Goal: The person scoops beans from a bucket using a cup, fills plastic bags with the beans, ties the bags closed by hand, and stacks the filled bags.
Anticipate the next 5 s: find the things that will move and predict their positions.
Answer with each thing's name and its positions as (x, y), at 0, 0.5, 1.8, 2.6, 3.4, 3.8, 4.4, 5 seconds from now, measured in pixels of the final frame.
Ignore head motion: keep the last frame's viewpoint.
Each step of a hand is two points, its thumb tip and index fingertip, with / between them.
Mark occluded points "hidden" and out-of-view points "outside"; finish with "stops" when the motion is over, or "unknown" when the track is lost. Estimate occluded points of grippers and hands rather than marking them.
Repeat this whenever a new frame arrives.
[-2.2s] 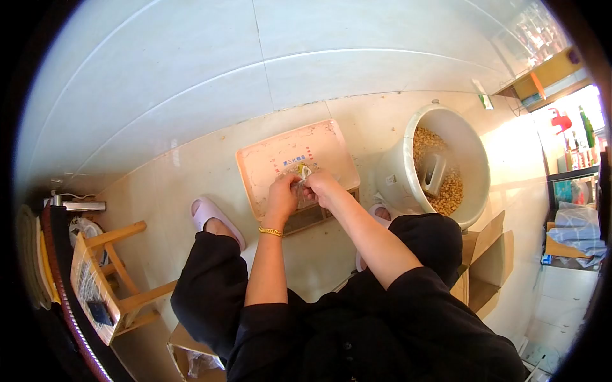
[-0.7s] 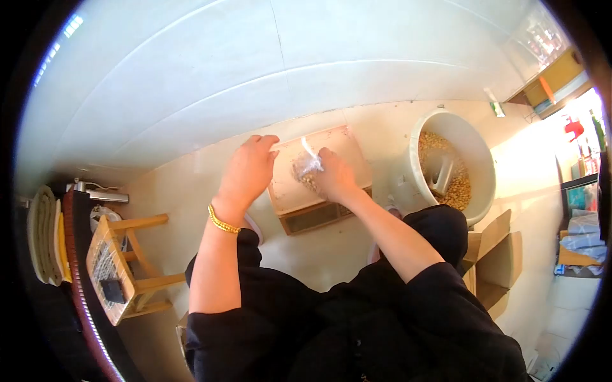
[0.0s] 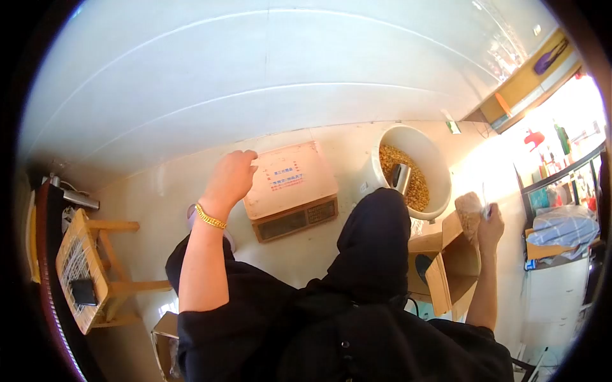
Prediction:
tied plastic bag of beans: (470, 214) (447, 271) hidden hidden hidden hidden hidden hidden
clear plastic bag with printed logo: hidden hidden hidden hidden (186, 359) (204, 357) (87, 285) (311, 162)
left hand: (253, 167)/(253, 158) (252, 182)/(252, 174) (272, 180)/(271, 170) (267, 188)/(268, 175) (212, 351)/(202, 345) (196, 352)/(201, 353) (76, 310)/(71, 300) (295, 161)/(292, 135)
right hand: (486, 212)/(489, 208) (454, 268)/(454, 267) (445, 183)/(442, 179) (382, 259)/(380, 253) (417, 182)/(414, 178) (325, 174)/(319, 170) (281, 193)/(277, 197) (325, 146)/(319, 142)

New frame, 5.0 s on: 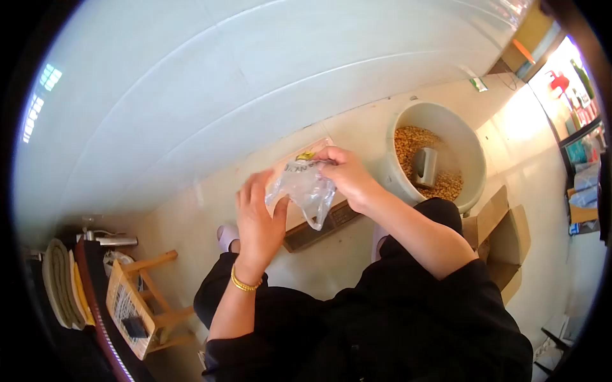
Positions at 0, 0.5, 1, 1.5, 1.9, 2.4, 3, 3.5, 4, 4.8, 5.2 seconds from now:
clear plastic bag with printed logo: (305, 188) (285, 213) (275, 183) (292, 175) (290, 200) (283, 197) (291, 203) (293, 212) (293, 203) (307, 207) (305, 207)
metal cup with black handle: (426, 166) (426, 166) (426, 166) (426, 166) (426, 166) (426, 166) (426, 166) (426, 166) (426, 161) (421, 151) (418, 133)
left hand: (282, 198)/(270, 172) (254, 215)/(263, 217) (224, 221)/(223, 218) (261, 231)/(267, 218) (266, 217)/(263, 203) (243, 208)/(240, 199) (240, 211)/(244, 199) (258, 210)/(264, 198) (260, 200)/(266, 191) (271, 198)/(276, 189) (271, 198)/(277, 190)
right hand: (318, 167)/(311, 162) (300, 182)/(301, 154) (339, 150)/(331, 139) (322, 199)/(312, 193) (322, 196)/(320, 192) (325, 197)/(325, 190) (317, 222)/(313, 208) (333, 148)/(324, 135) (415, 156)/(417, 158) (428, 144)/(436, 149) (414, 153)/(419, 151)

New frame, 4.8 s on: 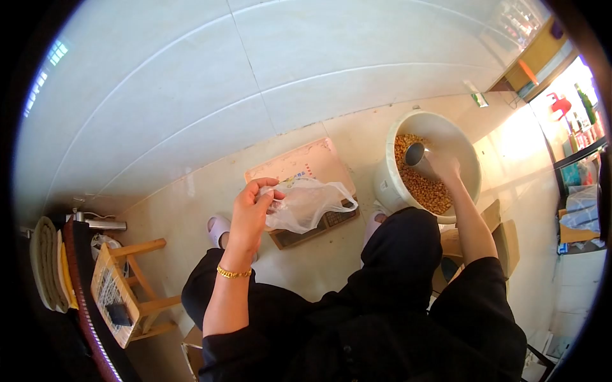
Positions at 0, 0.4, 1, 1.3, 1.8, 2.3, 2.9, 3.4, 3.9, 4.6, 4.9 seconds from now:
clear plastic bag with printed logo: (306, 203) (304, 203) (307, 207) (305, 208) (303, 212) (291, 212) (279, 184) (299, 182) (296, 187) (298, 194) (294, 191)
metal cup with black handle: (420, 159) (418, 141) (416, 167) (419, 173) (435, 173) (332, 179) (308, 183) (310, 168) (295, 173) (317, 173) (319, 173)
left hand: (271, 191)/(277, 183) (271, 191)/(277, 183) (272, 190)/(278, 183) (272, 190)/(279, 183) (276, 190)/(281, 181) (264, 185)/(269, 171) (265, 196)/(271, 185) (296, 189)/(295, 184) (282, 198)/(282, 190) (284, 183)/(285, 183) (277, 171)/(277, 175)
right hand: (427, 153)/(434, 158) (412, 160)/(417, 159) (409, 177)/(415, 180) (425, 172)/(431, 175) (456, 173)/(454, 183) (370, 163)/(372, 170) (308, 170)/(312, 175) (309, 188)/(312, 187) (303, 192)/(305, 191) (314, 163)/(323, 166) (315, 165)/(324, 168)

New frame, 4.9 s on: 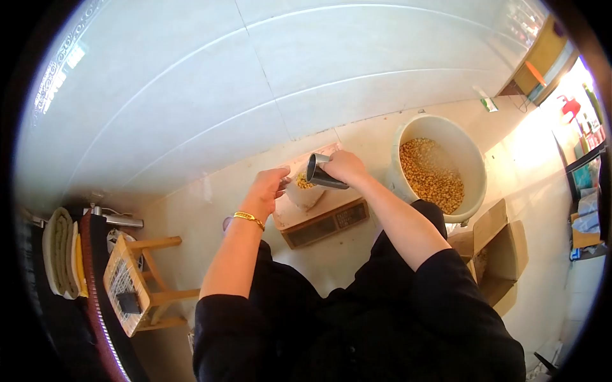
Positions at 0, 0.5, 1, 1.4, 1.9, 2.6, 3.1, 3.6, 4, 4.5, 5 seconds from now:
clear plastic bag with printed logo: (304, 188) (301, 182) (307, 180) (306, 178) (309, 177) (305, 180) (302, 184) (283, 191) stops
metal cup with black handle: (327, 172) (325, 148) (444, 159) (447, 180) (430, 191) (435, 176) (345, 132) (303, 184) (316, 178) (310, 164) (312, 163)
left hand: (288, 170)/(289, 174) (267, 155)/(281, 157) (283, 159)/(294, 165) (286, 161)/(295, 166) (293, 161)/(301, 164) (283, 168)/(290, 169) (278, 169)/(281, 169) (249, 172)/(264, 173) (259, 170)/(275, 172) (263, 173)/(272, 175) (264, 174)/(274, 176)
right hand: (324, 165)/(333, 169) (337, 136)/(340, 148) (455, 145)/(455, 159) (441, 189)/(448, 187) (430, 197)/(434, 195) (448, 166)/(450, 171) (371, 120)/(375, 127) (307, 169)/(311, 173) (309, 188)/(315, 185) (312, 182)/(313, 181) (311, 176)/(315, 177)

